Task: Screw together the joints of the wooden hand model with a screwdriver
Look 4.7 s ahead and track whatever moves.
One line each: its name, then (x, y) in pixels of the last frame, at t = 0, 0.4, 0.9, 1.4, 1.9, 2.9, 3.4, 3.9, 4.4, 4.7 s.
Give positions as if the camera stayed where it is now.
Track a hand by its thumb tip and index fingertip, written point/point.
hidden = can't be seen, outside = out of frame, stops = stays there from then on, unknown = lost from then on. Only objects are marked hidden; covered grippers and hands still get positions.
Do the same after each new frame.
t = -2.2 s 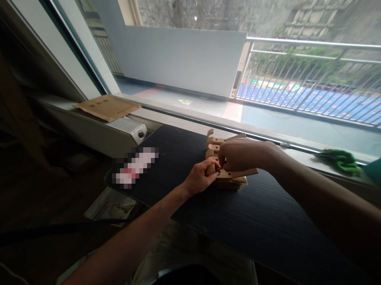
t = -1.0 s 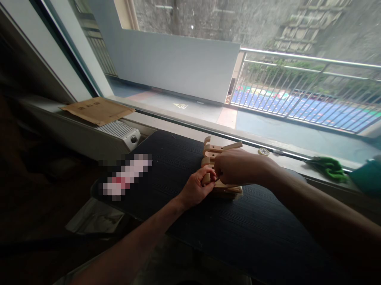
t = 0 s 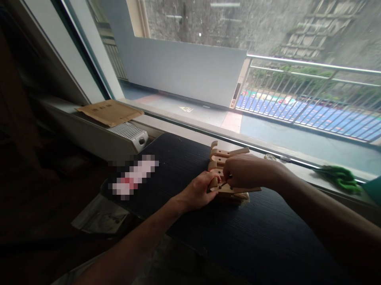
left hand: (216, 192)/(222, 186) (216, 190)/(222, 184) (219, 188)/(224, 178) (220, 188)/(223, 184) (221, 189)/(222, 186) stops
right hand: (235, 180)/(238, 185) (232, 180)/(236, 185) (231, 178)/(236, 182) (231, 180)/(235, 185) (229, 181)/(230, 184) (235, 180)/(232, 182) (236, 180)/(234, 185) (233, 177)/(230, 181) (232, 177)/(230, 179) (229, 173)/(232, 178)

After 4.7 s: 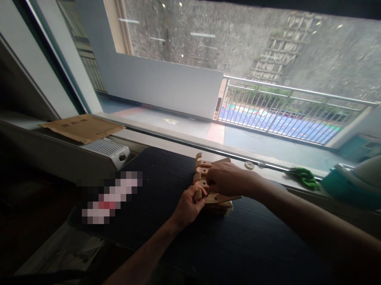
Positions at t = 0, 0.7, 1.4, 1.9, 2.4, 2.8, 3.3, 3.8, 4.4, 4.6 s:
small black-handled screwdriver: (210, 188) (212, 184) (212, 183) (214, 181) (211, 184) (210, 184) (212, 183) (212, 181) (211, 182) (210, 183)

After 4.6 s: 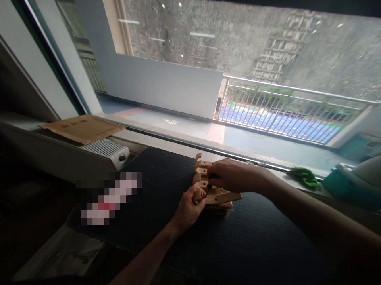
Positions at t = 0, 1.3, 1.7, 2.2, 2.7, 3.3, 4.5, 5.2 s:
left hand: (205, 199)/(204, 198) (204, 198)/(204, 198) (204, 202)/(204, 199) (203, 204)/(204, 199) (203, 204)/(204, 200) (203, 204)/(204, 199) (198, 203)/(195, 192) (197, 203)/(195, 192)

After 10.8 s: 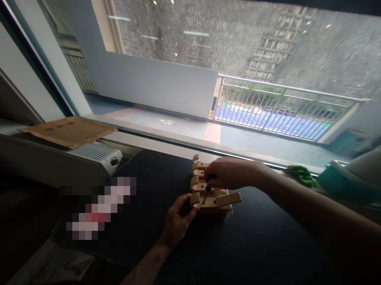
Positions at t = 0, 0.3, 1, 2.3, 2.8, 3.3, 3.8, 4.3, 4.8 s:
right hand: (211, 184)/(212, 188) (212, 186)/(213, 188) (213, 184)/(209, 189) (214, 182)/(212, 188) (212, 183)/(212, 188) (212, 187)/(211, 189) (210, 186)/(212, 188) (207, 183)/(211, 187) (210, 175)/(211, 181)

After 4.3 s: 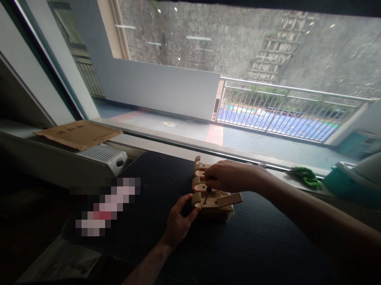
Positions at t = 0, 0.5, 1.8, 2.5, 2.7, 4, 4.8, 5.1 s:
small black-handled screwdriver: (209, 188) (212, 186) stops
left hand: (197, 207)/(194, 195) (197, 207)/(194, 195) (203, 207)/(205, 198) stops
right hand: (208, 183)/(212, 187) (211, 176)/(213, 181) (211, 173)/(212, 177) (210, 172)/(212, 175) (213, 174)/(211, 174) (213, 175)/(214, 178) stops

